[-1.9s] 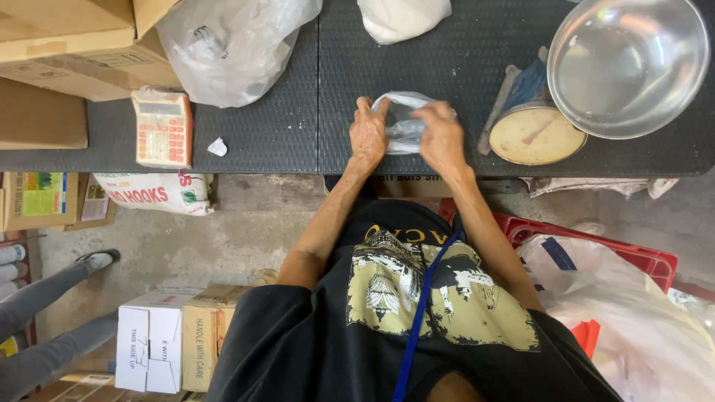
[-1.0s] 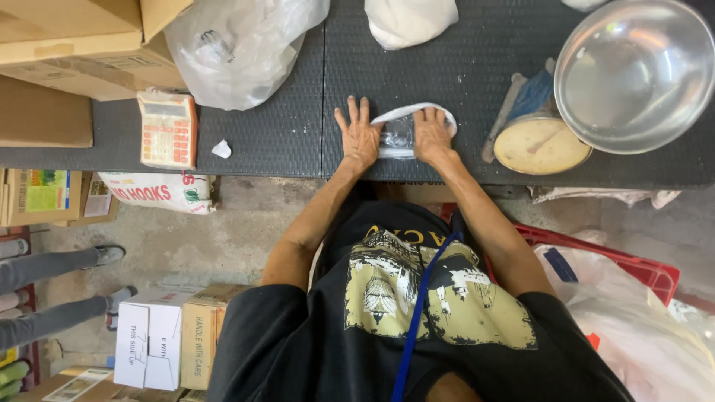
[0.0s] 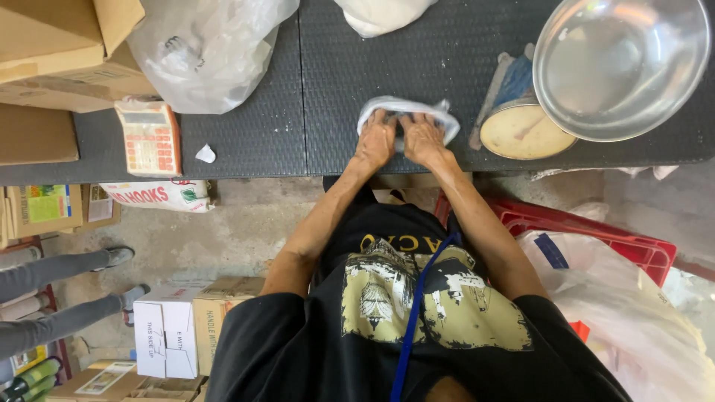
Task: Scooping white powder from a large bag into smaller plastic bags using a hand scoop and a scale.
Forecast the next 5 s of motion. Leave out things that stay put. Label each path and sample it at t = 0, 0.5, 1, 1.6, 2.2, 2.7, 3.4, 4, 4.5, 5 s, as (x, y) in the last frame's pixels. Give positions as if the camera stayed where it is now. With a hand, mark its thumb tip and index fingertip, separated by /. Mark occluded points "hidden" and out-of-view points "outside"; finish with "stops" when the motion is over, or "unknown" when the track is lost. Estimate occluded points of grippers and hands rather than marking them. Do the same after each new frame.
small clear plastic bag: (407, 115) (401, 119) (392, 119) (424, 104) stops
red plastic scoop: (580, 332) (580, 332) (580, 332) (580, 332) (580, 332) (616, 372) outside outside outside outside
large white sack with plastic liner: (617, 315) (617, 315) (617, 315) (617, 315) (617, 315) outside outside outside outside outside
left hand: (391, 132)/(394, 118) (381, 135)/(383, 129) (376, 114)/(385, 108) (418, 211)/(426, 200) (556, 369)/(571, 348) outside outside outside outside outside
right hand: (409, 138)/(400, 116) (394, 157)/(385, 143) (386, 153)/(374, 135) (419, 237)/(425, 228) outside (591, 388)/(629, 394) outside outside outside outside

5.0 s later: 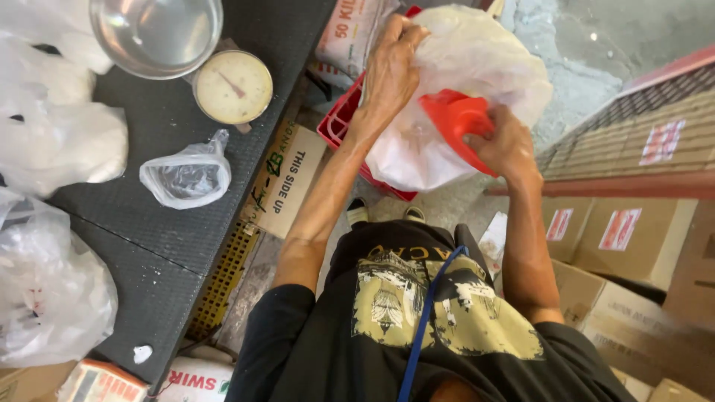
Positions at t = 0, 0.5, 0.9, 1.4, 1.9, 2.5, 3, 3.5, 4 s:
red plastic scoop: (459, 125) (431, 94) (437, 116) (433, 152) (430, 118) (429, 152) (433, 152) (438, 151) (439, 149)
large white sack with plastic liner: (456, 98) (451, 83) (447, 100) (446, 134) (445, 126) (447, 137) (484, 134) (461, 136) (450, 135)
left hand: (406, 63)/(427, 35) (403, 87)/(409, 36) (384, 139)/(359, 117) (371, 132)/(352, 113) (367, 142)/(353, 116) (384, 145)/(371, 126) (486, 173)/(465, 133) (407, 129)/(385, 100) (378, 121)/(361, 92)
right hand: (471, 138)/(495, 115) (431, 90)/(441, 79) (458, 122)/(458, 104) (451, 159)/(449, 143) (444, 128)/(450, 110) (441, 165)/(446, 151) (477, 157)/(471, 143) (442, 169)/(453, 156) (447, 172)/(459, 164)

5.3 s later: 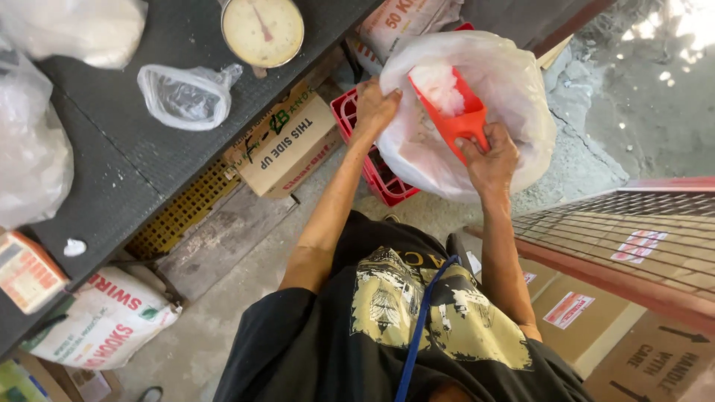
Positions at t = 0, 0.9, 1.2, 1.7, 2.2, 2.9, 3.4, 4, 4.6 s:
small clear plastic bag: (185, 96) (185, 96) (205, 100) (222, 93) (223, 96) (222, 97) (218, 98) (223, 112) (215, 106)
red plastic scoop: (451, 108) (361, 111) (273, 122) (194, 125) (192, 103) (185, 104) (191, 108) stops
large white sack with plastic liner: (467, 115) (494, 116) (464, 147) stops
left hand: (398, 92)/(386, 76) (361, 119)/(354, 98) (190, 138)/(173, 131) (177, 115)/(173, 110) (177, 117)/(174, 110) (175, 116)/(174, 108) (171, 121)/(168, 112) (202, 130)/(207, 119) (177, 133)/(183, 115)
right hand: (460, 140)/(477, 139) (381, 150)/(396, 144) (299, 157)/(310, 149) (217, 145)/(227, 134) (194, 108)/(195, 109) (196, 118)/(192, 117) (213, 118)/(206, 117) (213, 121)/(200, 119) (224, 119)/(212, 112)

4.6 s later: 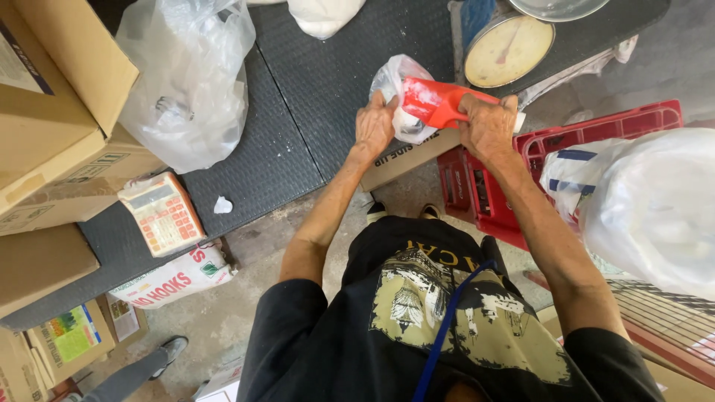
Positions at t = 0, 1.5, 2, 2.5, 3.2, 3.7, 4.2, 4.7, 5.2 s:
small clear plastic bag: (402, 96) (406, 98) (416, 89) (406, 94) (402, 85) (401, 84) (399, 95) (398, 98) (393, 101)
red plastic scoop: (440, 103) (440, 111) (440, 140) (427, 130) (426, 134) (417, 139) (423, 137) (423, 130) (425, 124)
left hand: (389, 117)/(400, 101) (389, 120)/(402, 94) (399, 112)/(396, 106) (384, 114)/(387, 111) (395, 103)/(391, 99) (397, 102)/(393, 99) (374, 106)/(375, 103) stops
right hand: (464, 120)/(462, 112) (456, 131)/(468, 124) (447, 152)/(461, 135) (455, 131)/(447, 129) (454, 135)/(440, 129) (436, 138)/(439, 142) (427, 144)/(432, 138) (426, 166)/(450, 140) (434, 167)/(449, 154)

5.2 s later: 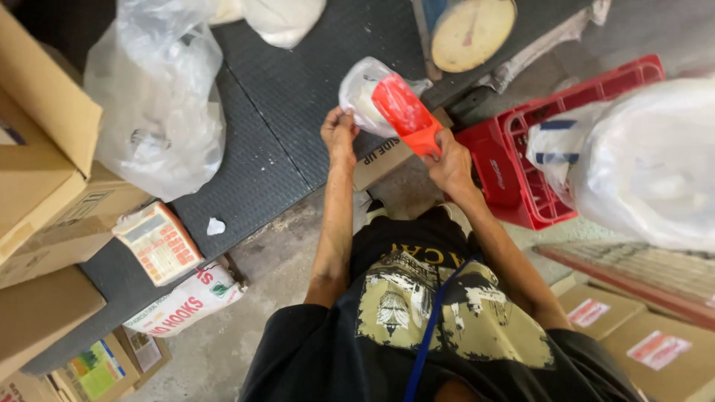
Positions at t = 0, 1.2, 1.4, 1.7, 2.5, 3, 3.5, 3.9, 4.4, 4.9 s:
small clear plastic bag: (372, 96) (473, 88) stops
red plastic scoop: (407, 114) outside (708, 181) (692, 180) (679, 203) (688, 194) (698, 184) outside outside outside
large white sack with plastic liner: (646, 163) outside outside outside outside outside outside outside outside outside
left hand: (350, 109)/(350, 106) (655, 181)/(622, 133) (641, 186)/(613, 143) (687, 167)/(626, 117) outside outside (676, 118)/(656, 85) (650, 117)/(650, 83) (668, 99)/(637, 84) (627, 74)/(603, 77)
right hand: (423, 155)/(435, 140) outside outside (699, 196)/outside (663, 205)/(682, 191) (677, 208)/(684, 204) (696, 199)/outside outside outside outside

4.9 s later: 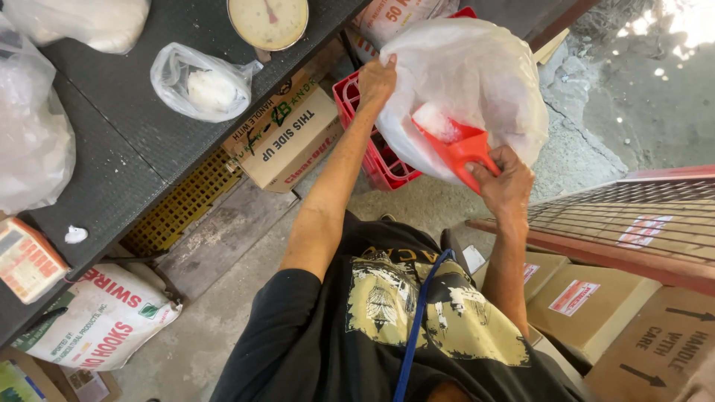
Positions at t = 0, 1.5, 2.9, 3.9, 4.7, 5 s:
small clear plastic bag: (202, 83) (202, 83) (151, 111) (169, 110) (195, 97) (195, 97)
red plastic scoop: (455, 143) (468, 117) (197, 127) (166, 129) (355, 124) (472, 168)
large white sack with plastic liner: (463, 100) (465, 93) (490, 136) (490, 136) (490, 136) (473, 121)
left hand: (395, 56)/(385, 61) (407, 75)/(377, 61) (156, 133)/(153, 127) (140, 133)/(142, 125) (324, 140)/(316, 116) (409, 148)/(364, 116)
right hand: (471, 164)/(487, 165) (480, 149)/(494, 150) (218, 126)/(216, 126) (194, 141)/(193, 136) (386, 169)/(395, 164) (500, 188)/(509, 184)

